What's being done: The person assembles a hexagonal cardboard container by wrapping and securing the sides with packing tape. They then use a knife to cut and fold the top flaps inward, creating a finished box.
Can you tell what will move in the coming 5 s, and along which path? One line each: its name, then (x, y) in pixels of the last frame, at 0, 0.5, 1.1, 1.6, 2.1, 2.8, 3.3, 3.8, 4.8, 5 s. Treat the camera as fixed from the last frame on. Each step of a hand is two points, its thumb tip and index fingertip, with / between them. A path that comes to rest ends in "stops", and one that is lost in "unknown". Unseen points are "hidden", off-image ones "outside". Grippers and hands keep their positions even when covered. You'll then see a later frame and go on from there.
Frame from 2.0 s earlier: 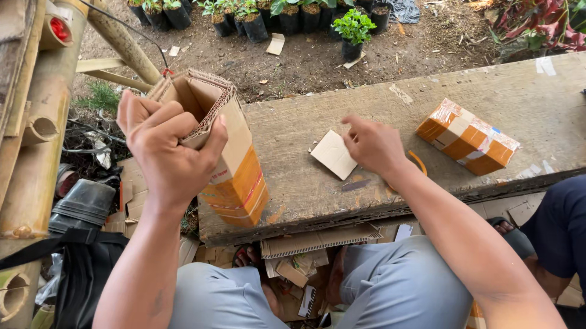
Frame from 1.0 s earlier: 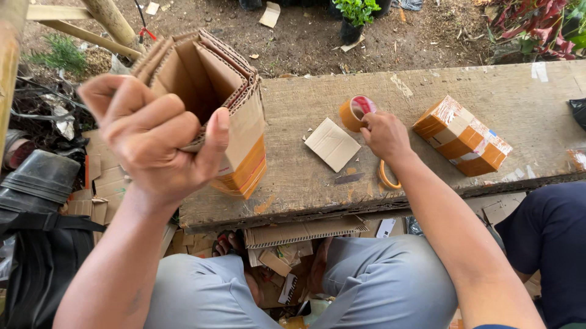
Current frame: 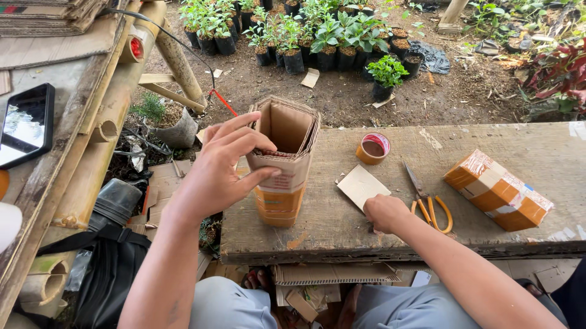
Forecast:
tall cardboard tube with orange tape: (283, 164) (280, 165) (287, 159) (288, 162) (262, 159) (280, 149) (275, 144) (275, 144) (286, 151) (286, 148)
small dark knife blade: (375, 229) (375, 229) (382, 219) (383, 221) (384, 223) (338, 153) (294, 159) (283, 159) (307, 151) (310, 153)
left hand: (276, 176)/(270, 153) (300, 175)/(273, 159) (330, 187)/(295, 145) (316, 168)/(300, 155) (246, 140)/(238, 139) (305, 180)/(297, 162) (305, 174)/(294, 159) (305, 171)/(293, 159) (308, 169)/(299, 163) (305, 166)/(296, 161)
right hand: (378, 229)/(375, 220) (377, 230)/(375, 219) (393, 234)/(397, 215) (395, 226)/(393, 215) (394, 229)/(394, 220) (354, 163)/(359, 159) (333, 161)/(338, 156) (329, 163)/(326, 151) (321, 159)/(335, 164) (323, 166)/(335, 169)

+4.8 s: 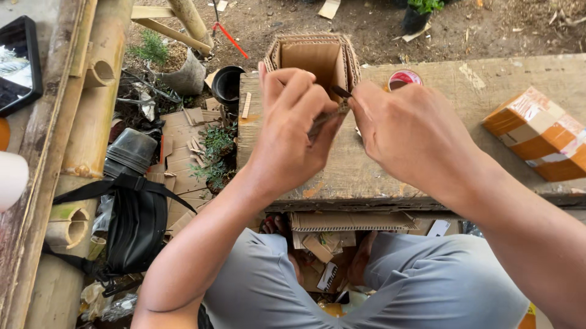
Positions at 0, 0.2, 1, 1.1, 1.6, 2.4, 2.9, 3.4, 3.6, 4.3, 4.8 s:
tall cardboard tube with orange tape: (309, 96) (309, 91) (303, 99) (300, 90) (299, 96) (311, 93) (302, 91) (290, 97) (287, 98) (285, 100) (281, 96)
small dark knife blade: (342, 92) (346, 96) (340, 106) (343, 100) (336, 107) (343, 104) (341, 113) (332, 115) (330, 115) (325, 116) (322, 117)
left hand: (335, 118)/(326, 111) (332, 114)/(321, 108) (324, 108)/(313, 105) (321, 105)/(310, 104) (318, 106)/(304, 104) (345, 86)/(328, 73) (342, 96)/(335, 77) (336, 97)/(327, 80) (332, 92)/(323, 83) (327, 92)/(316, 89) (322, 82)/(314, 81)
right hand: (353, 106)/(370, 113) (355, 114)/(370, 118) (344, 113)/(352, 114) (346, 116)/(355, 118) (342, 117)/(351, 121) (354, 119)/(352, 105) (355, 130)/(359, 125) (340, 120)/(343, 119) (336, 120)/(341, 119) (327, 128)/(331, 129) (326, 125)/(327, 121)

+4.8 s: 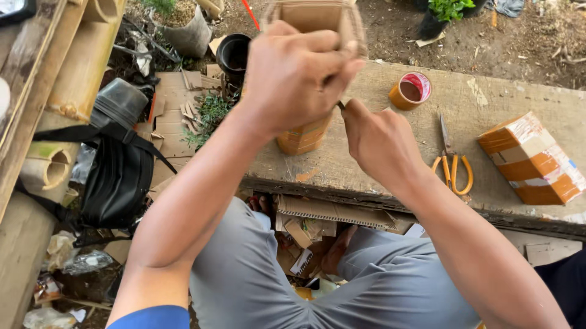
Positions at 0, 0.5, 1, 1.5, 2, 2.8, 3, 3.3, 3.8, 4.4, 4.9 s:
tall cardboard tube with orange tape: (309, 75) (297, 81) (297, 76) (299, 81) (309, 87) (288, 75) (316, 80) (322, 81) (315, 76) stops
small dark knife blade: (342, 105) (336, 113) (371, 101) (405, 90) (355, 98) (362, 99) (354, 95) (353, 92) (355, 90) stops
left hand: (355, 67)/(346, 65) (342, 72)/(335, 69) (333, 84)/(334, 49) (302, 89)/(299, 63) (321, 115)/(315, 85) (285, 74)/(271, 60) (324, 104)/(316, 79) (322, 112)/(327, 83) (338, 106)/(332, 88) (342, 105)/(338, 91) (342, 101)/(339, 88)
right hand: (345, 114)/(346, 110) (343, 127)/(346, 126) (339, 114)/(334, 103) (411, 101)/(409, 100) (361, 119)/(368, 123) (368, 120)/(375, 124) (361, 118)/(371, 125) (360, 116)/(370, 124) (362, 109)/(372, 120) (363, 104)/(373, 118) (360, 101)/(369, 106)

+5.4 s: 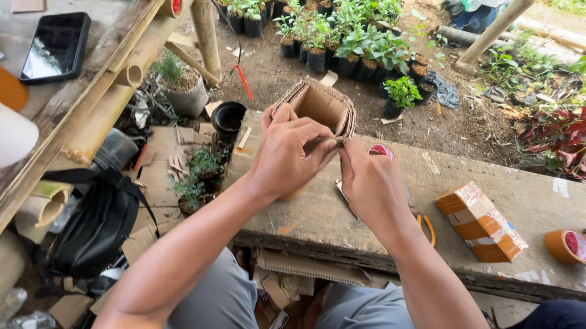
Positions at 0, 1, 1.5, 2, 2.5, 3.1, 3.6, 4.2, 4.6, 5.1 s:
small dark knife blade: (341, 142) (340, 146) (340, 148) (333, 143) (331, 144) (331, 138) (329, 139) (326, 142) hidden hidden
left hand: (335, 141)/(332, 134) (346, 127)/(330, 116) (348, 127)/(340, 130) (347, 120)/(339, 120) (348, 114)/(338, 116) (343, 110)/(335, 112) (346, 105)/(337, 107) (348, 106)/(332, 115) (350, 107)/(336, 112) (348, 107)/(335, 110)
right hand: (343, 148)/(346, 146) (337, 143)/(340, 141) (342, 152)/(346, 157) (336, 148)/(339, 151) (335, 145)/(334, 145) (331, 143)/(329, 140) (330, 143)/(330, 141) (329, 151)/(330, 150) (330, 152)/(327, 149) (327, 151)/(325, 148)

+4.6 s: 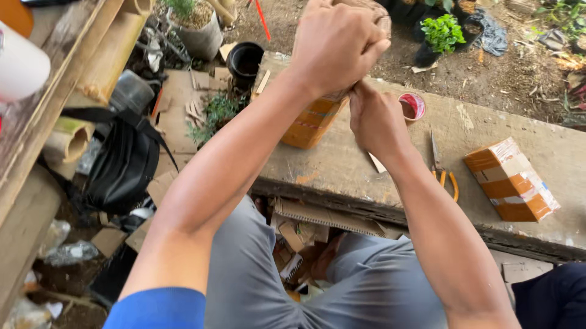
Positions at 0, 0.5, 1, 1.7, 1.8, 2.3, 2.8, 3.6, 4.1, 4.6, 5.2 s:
tall cardboard tube with orange tape: (325, 80) (323, 81) (320, 73) (332, 80) (334, 81) (340, 81) (340, 78) (337, 78) stops
small dark knife blade: hidden hidden hidden (403, 103) (405, 95) (396, 84) (385, 82) (381, 87) (371, 77) (368, 89) (363, 90)
left hand: (380, 46)/(363, 53) (378, 46)/(362, 52) (378, 46)/(362, 49) (323, 92)/(335, 62) (328, 86)/(340, 62) (352, 101)/(353, 81) (357, 93)/(354, 71) (370, 94)/(357, 93) (358, 80)/(349, 82) (359, 74)/(352, 74) (356, 67)/(379, 61)
right hand: (354, 103)/(350, 101) (350, 102)/(348, 99) (348, 100)/(346, 93) (413, 114)/(411, 113) (412, 107)/(411, 113) (399, 102)/(400, 113) (390, 100)/(397, 112) (385, 100)/(392, 114) (375, 88)/(382, 102) (371, 92)/(377, 103) (369, 100)/(371, 104)

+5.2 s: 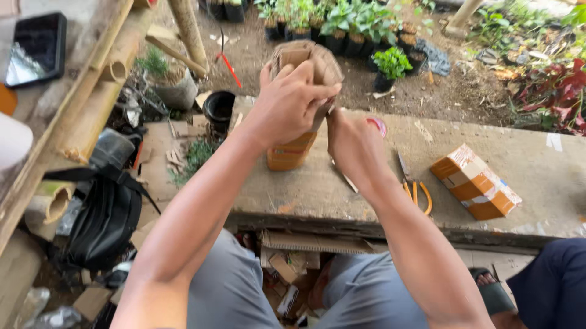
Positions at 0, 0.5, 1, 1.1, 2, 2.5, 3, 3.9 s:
tall cardboard tube with orange tape: (299, 108) (289, 104) (294, 104) (301, 104) (294, 106) (282, 103) (290, 101) (312, 111)
small dark knife blade: (328, 115) (330, 123) (323, 118) (323, 117) (316, 125) (311, 126) (323, 126) (339, 113)
left hand: (317, 97)/(337, 89) (303, 96)/(317, 78) (319, 99)/(310, 101) (321, 99)/(313, 100) (325, 95)/(313, 97) (313, 94)/(298, 96) (283, 92)/(276, 90) (319, 128)/(321, 108)
right hand: (334, 123)/(337, 127) (334, 134)/(342, 140) (332, 131)/(340, 137) (335, 133)/(341, 137) (320, 129)/(324, 129) (317, 135)/(321, 134) (332, 136)/(335, 132) (345, 130)/(353, 135)

